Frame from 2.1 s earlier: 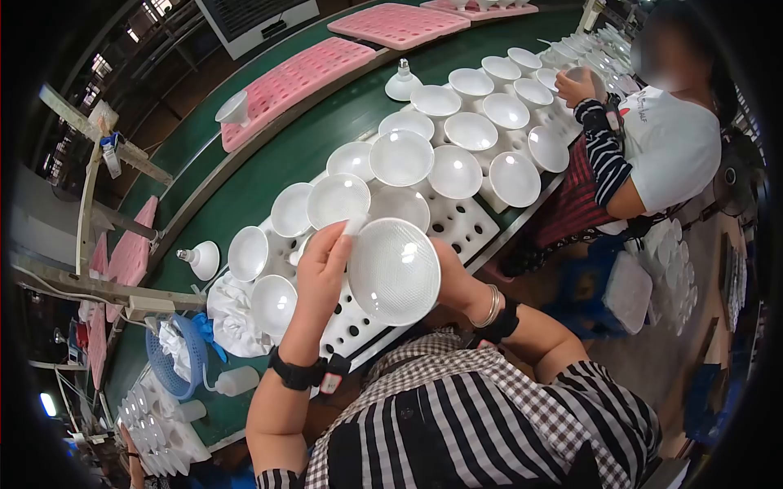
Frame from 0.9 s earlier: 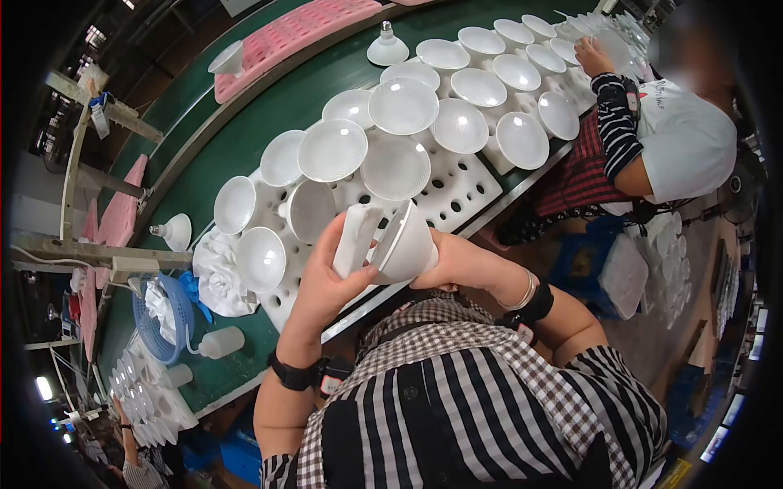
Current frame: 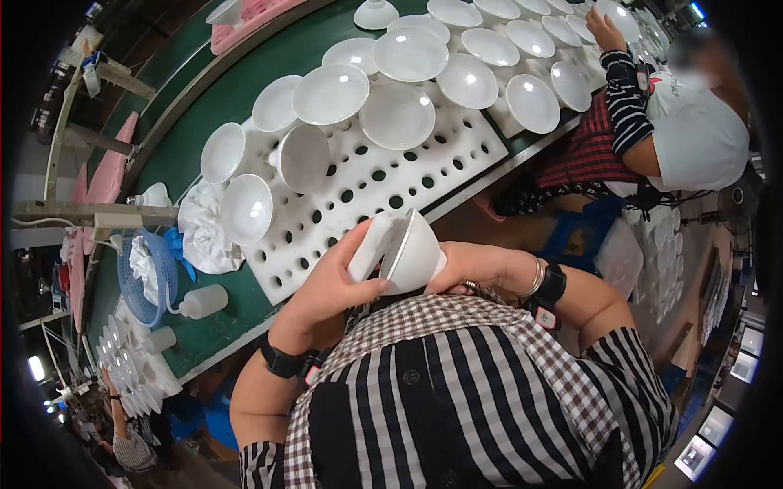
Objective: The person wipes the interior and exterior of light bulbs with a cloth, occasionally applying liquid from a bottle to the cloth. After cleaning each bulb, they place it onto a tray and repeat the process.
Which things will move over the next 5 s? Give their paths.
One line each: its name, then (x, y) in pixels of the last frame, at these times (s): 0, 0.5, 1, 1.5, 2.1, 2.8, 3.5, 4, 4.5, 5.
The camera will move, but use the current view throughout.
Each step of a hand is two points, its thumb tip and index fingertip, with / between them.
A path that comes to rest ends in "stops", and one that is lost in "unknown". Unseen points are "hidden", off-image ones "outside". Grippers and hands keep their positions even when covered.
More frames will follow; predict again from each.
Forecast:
white reflector light bulb: (412, 253) (408, 266) (410, 264) (403, 264) (396, 269) (392, 261) (400, 245) (391, 233) (378, 227) (389, 235)
white sponge block: (372, 246) (374, 246) (374, 252) (372, 242) (376, 211) (388, 206) (334, 269) (338, 238) (342, 204) (344, 230)
left hand: (384, 284)/(378, 220) (381, 285)/(378, 218) (379, 288)/(378, 227) (374, 277)/(373, 216) (382, 250)/(386, 197) (382, 213)/(389, 201) (343, 291)/(344, 268) (343, 233)/(352, 230) (349, 221)/(352, 188) (353, 252)/(352, 214)
right hand: (428, 291)/(412, 279) (425, 306)/(407, 283) (425, 305)/(409, 293) (419, 304)/(406, 292) (412, 307)/(399, 280) (414, 298)/(396, 275) (422, 286)/(398, 263) (408, 255)/(395, 205) (391, 249)/(373, 248) (401, 277)/(396, 210)

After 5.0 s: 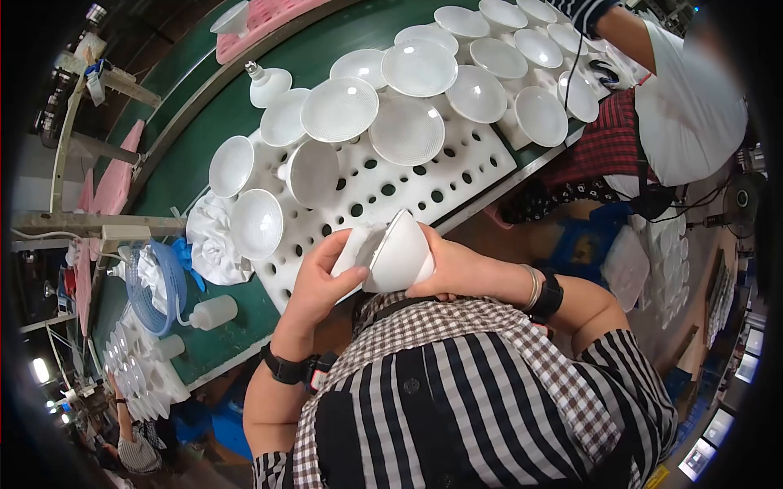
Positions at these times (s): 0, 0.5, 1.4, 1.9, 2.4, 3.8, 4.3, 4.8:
white reflector light bulb: (400, 254) (392, 274) (396, 283) (406, 273) (395, 282) (385, 246) (384, 234) (373, 214)
white sponge block: (356, 249) (352, 252) (358, 229) (362, 266) (356, 234) (384, 267) (382, 246) (370, 235)
left hand: (366, 272)/(363, 233) (364, 279)/(363, 231) (370, 259)/(372, 212) (371, 299)/(376, 236) (365, 270)/(365, 217) (376, 290)/(381, 265) (370, 260)/(381, 233) (373, 259)/(370, 220)
right hand: (412, 297)/(407, 228) (420, 300)/(397, 223) (417, 311)/(391, 223) (425, 309)/(404, 266) (425, 307)/(397, 237) (425, 284)/(413, 248) (415, 269)/(397, 234) (392, 248)/(392, 239)

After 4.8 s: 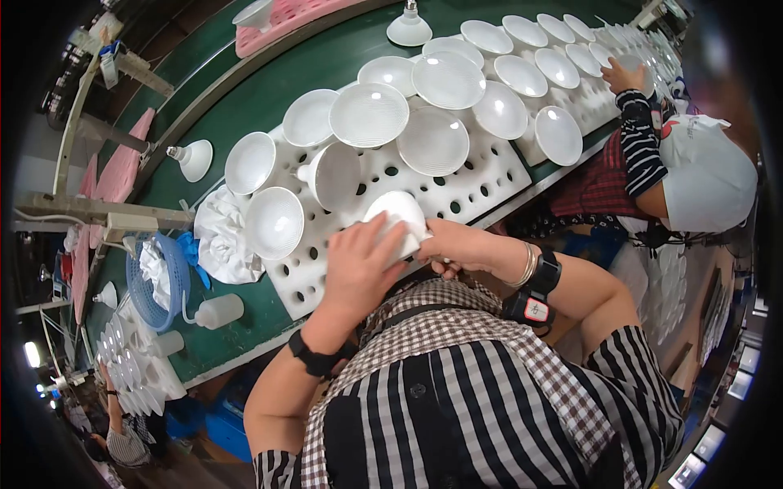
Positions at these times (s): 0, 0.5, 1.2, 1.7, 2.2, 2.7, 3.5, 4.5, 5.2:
white reflector light bulb: (398, 221) (383, 223) (423, 211) (420, 226) (428, 194) (431, 216) (401, 216) (285, 243) (288, 217)
white sponge block: (398, 242) (338, 234) (415, 216) (337, 190) (389, 185) (428, 217) (222, 237) hidden (170, 249)
white cloth: (229, 237) (229, 237) (229, 237) (229, 237) (229, 237) (229, 237) (223, 225) (260, 203) (212, 228)
left hand: (398, 265)/(400, 227) (356, 213)/(351, 201) (400, 237)/(421, 207) (374, 200)/(370, 190) (391, 195)/(383, 161) (426, 231)/(432, 198) (230, 234)/(205, 230) (205, 229)/(186, 213) (177, 244)/(160, 230)
right hand: (415, 255)/(414, 247) (435, 232)/(430, 184) (467, 197)/(416, 184) (472, 177)/(403, 212) (487, 165)/(426, 169) (473, 175)/(415, 190) (447, 173)/(379, 195) (247, 220)/(240, 243) (266, 170)/(230, 214)

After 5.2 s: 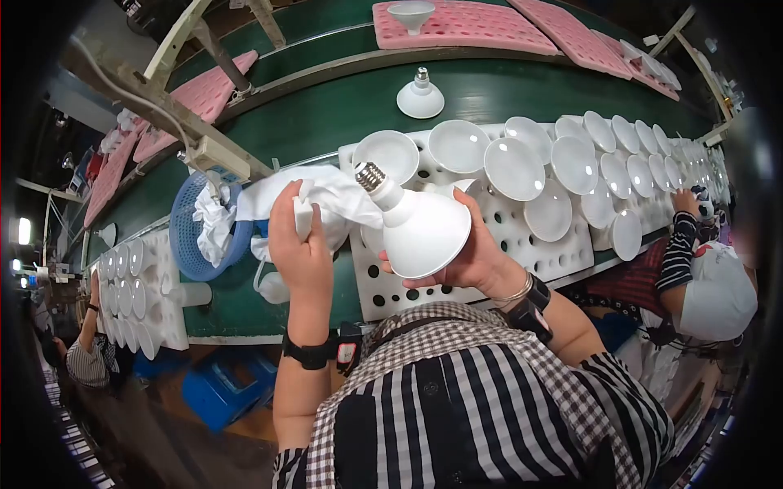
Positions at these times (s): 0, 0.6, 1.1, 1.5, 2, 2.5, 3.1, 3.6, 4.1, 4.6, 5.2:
white reflector light bulb: (420, 227) (591, 190) (667, 165) (508, 74) (350, 109) (363, 107) stops
white sponge block: (302, 211) (428, 191) (416, 153) (329, 112) (278, 125) (330, 155) (352, 212) (354, 234) (511, 244) (453, 192) (456, 202)
white cloth: (312, 202) (322, 225) stops
white reflector light bulb: (402, 226) (402, 226) (402, 226) (402, 226) (402, 226) (402, 226) (396, 224) (406, 241) (458, 211) (475, 234) (485, 218)
left hand: (314, 210)/(297, 186) (429, 205)/(437, 173) (457, 169)/(444, 150) (345, 93)/(342, 94) (296, 122)/(286, 126) (348, 156)/(337, 149) (372, 215)/(363, 204) (369, 222)/(372, 210) (505, 272)/(525, 244) (464, 200)/(456, 182) (470, 228)/(459, 188)
right hand: (456, 185)/(394, 207) (525, 172)/(470, 177) (533, 173)/(480, 179) (516, 183)/(472, 186) (517, 221)/(493, 216) (505, 229)/(484, 224) (415, 251)/(408, 210) (424, 255)/(412, 205) (465, 239)/(456, 215) (488, 260)/(481, 234) (499, 255)/(487, 220)

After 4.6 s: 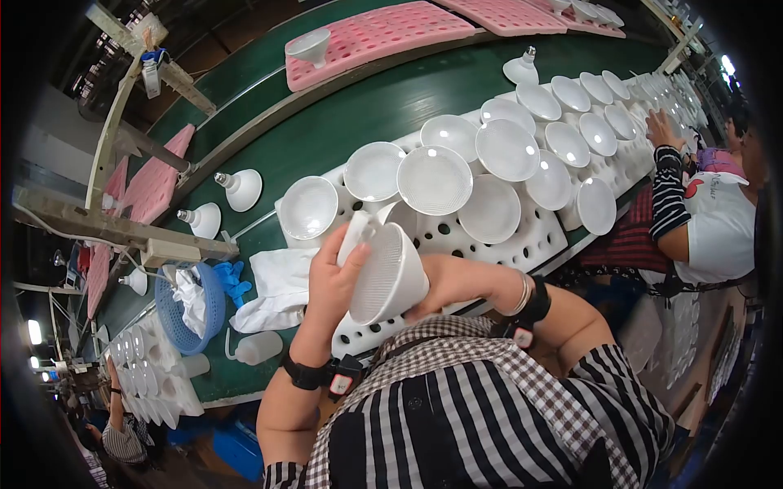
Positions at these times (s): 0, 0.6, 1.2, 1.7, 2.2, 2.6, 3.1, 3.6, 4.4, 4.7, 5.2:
white sponge block: (356, 237) (356, 250) (365, 228) (372, 264) (363, 223) (358, 230) (341, 225) (415, 238) (378, 241) (335, 261) (309, 210)
white reflector light bulb: (389, 274) (404, 250) (401, 275) (410, 268) (398, 286) (407, 286) (429, 217) (415, 220) (366, 221) (365, 240) (398, 221)
left hand: (366, 244)/(361, 224) (373, 274)/(361, 232) (376, 254)/(370, 213) (379, 295)/(374, 235) (374, 245)/(375, 214) (370, 248)/(371, 215) (346, 233)/(344, 205) (408, 263)/(425, 231) (386, 263)/(387, 231) (334, 227)/(331, 203) (314, 214)/(321, 198)
right hand: (405, 299)/(395, 272) (421, 288)/(409, 249) (430, 280)/(404, 232) (420, 303)/(406, 230) (433, 292)/(392, 243) (432, 272)/(407, 245) (442, 255)/(427, 258) (417, 279)/(426, 277) (404, 298)/(400, 278) (421, 251)/(419, 186) (440, 213)/(404, 195)

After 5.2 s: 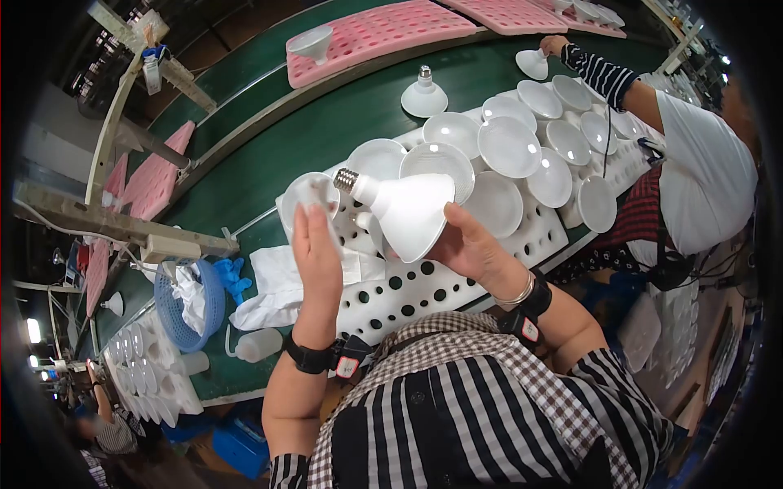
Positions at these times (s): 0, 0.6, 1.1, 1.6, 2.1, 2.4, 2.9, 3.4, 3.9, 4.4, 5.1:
white sponge block: (314, 202) (325, 212) (230, 195) (215, 211) (222, 185) (215, 186) (245, 208) (279, 226) (474, 254) (482, 257) (421, 181)
white reflector light bulb: (406, 211) (412, 238) (274, 165) (258, 185) (257, 180) (256, 183) (233, 213) stops
white reflector light bulb: (493, 204) (493, 204) (493, 204) (493, 204) (493, 204) (493, 205) (487, 206) (502, 211) (459, 216) (459, 218) (474, 217)
left hand: (320, 206)/(327, 190) (345, 221)/(347, 185) (231, 173)/(235, 173) (228, 200)/(226, 203) (234, 179)/(229, 180) (231, 180)/(225, 180) (233, 197)/(237, 193) (266, 215)/(269, 201) (460, 280)/(484, 251) (465, 272)/(492, 245) (412, 208)/(425, 175)
right hand: (447, 204)/(410, 188) (453, 191)/(390, 221) (439, 238)/(404, 258) (488, 252)/(471, 256) (501, 241)/(493, 243) (488, 247)/(497, 216) (476, 225)/(489, 206) (513, 205)/(497, 193) (451, 238)/(447, 218) (455, 231)/(449, 216) (449, 236)/(448, 200)

